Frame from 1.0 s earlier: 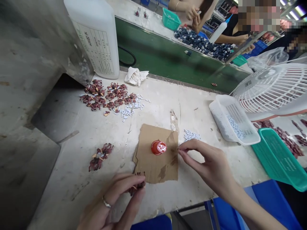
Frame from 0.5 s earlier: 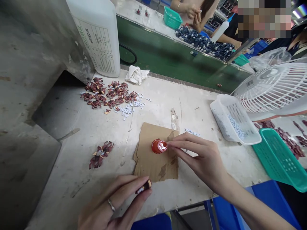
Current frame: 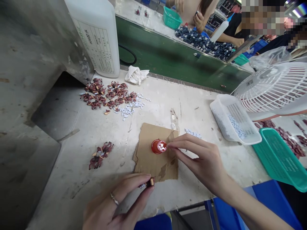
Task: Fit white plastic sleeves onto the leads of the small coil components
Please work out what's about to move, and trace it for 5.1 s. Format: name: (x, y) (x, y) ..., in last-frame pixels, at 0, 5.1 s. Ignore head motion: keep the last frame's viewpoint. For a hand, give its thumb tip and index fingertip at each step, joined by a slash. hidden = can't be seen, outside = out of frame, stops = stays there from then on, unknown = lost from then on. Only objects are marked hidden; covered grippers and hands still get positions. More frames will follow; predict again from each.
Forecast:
right hand: (175, 148)/(168, 148) (178, 145)/(174, 146)

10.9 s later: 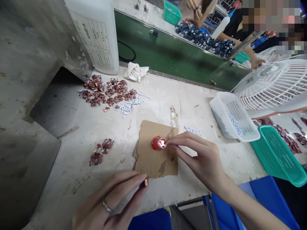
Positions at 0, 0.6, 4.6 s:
small reddish-brown coil component: (144, 183) (155, 180) (141, 192)
left hand: (142, 186)/(145, 178) (150, 182)/(154, 177) (142, 189)/(147, 187)
right hand: (175, 145)/(168, 145) (168, 177)/(162, 179) (175, 144)/(171, 145)

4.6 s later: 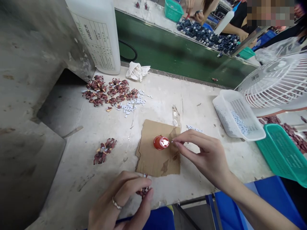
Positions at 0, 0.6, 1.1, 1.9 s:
small reddish-brown coil component: (144, 190) (151, 184) (154, 183) (159, 182)
tiny white plastic sleeve: (172, 142) (169, 143) (164, 180) (164, 181)
left hand: (145, 188)/(149, 185) (143, 185)/(153, 176) unknown
right hand: (177, 143)/(173, 144) (178, 144)/(171, 144) (171, 184)/(164, 185) (170, 182)/(164, 182)

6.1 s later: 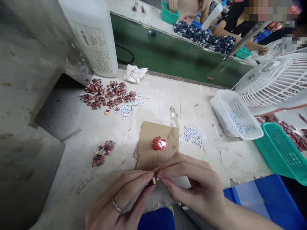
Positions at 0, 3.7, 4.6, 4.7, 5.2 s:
small reddish-brown coil component: (153, 180) hidden (141, 190) (141, 190) (145, 184)
tiny white plastic sleeve: hidden (195, 148) (167, 142) stops
right hand: (162, 181)/(157, 181) (200, 155)/(195, 151) (175, 144)/(169, 143) stops

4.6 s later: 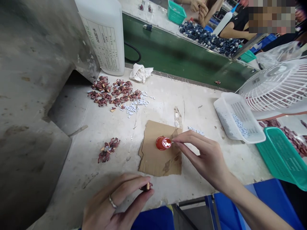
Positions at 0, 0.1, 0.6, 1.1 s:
small reddish-brown coil component: (147, 187) (147, 186) (151, 181) (166, 176)
tiny white plastic sleeve: (172, 142) (172, 142) (172, 143) (170, 175)
left hand: (145, 189)/(149, 182) (145, 188)/(148, 181) (147, 184)/(151, 177) (160, 180)/(165, 173)
right hand: (179, 144)/(174, 143) (179, 145)/(174, 144) (179, 145)/(175, 145) (177, 178)/(173, 178)

